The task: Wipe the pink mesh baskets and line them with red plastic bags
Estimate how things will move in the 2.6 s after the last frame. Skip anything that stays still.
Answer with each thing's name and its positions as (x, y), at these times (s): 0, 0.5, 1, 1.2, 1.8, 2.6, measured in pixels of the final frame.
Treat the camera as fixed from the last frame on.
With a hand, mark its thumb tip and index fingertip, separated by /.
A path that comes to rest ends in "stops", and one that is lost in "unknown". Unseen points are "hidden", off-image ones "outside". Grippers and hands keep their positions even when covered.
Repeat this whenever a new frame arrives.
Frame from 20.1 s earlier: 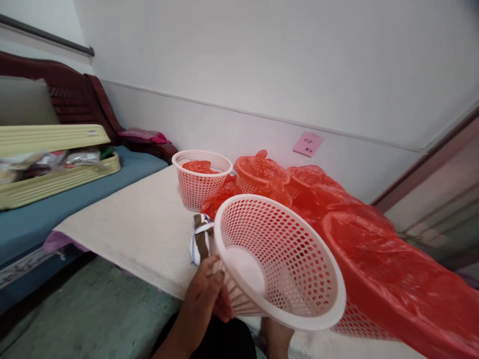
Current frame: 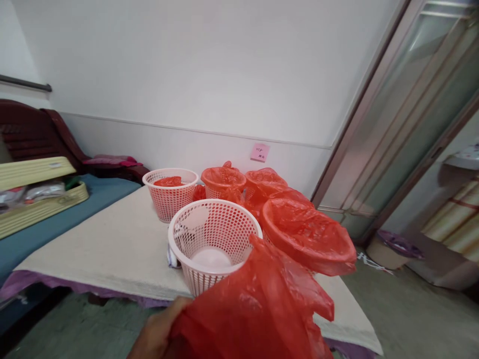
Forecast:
pink mesh basket: (213, 244) (213, 244) (213, 244) (213, 244) (213, 255) (214, 248)
red plastic bag: (251, 309) (245, 270) (241, 242) (232, 237) (228, 230) (217, 251)

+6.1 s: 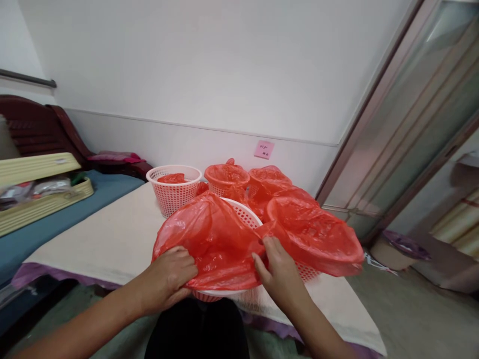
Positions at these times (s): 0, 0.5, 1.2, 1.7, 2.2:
pink mesh basket: (219, 254) (213, 257) (209, 281) (205, 286) (208, 289)
red plastic bag: (211, 244) (210, 250) (216, 254) (203, 274) (202, 272)
right hand: (257, 253)/(255, 242) (259, 236)/(261, 225) (262, 247)/(261, 238) (257, 245)/(254, 227) (257, 245)/(254, 222)

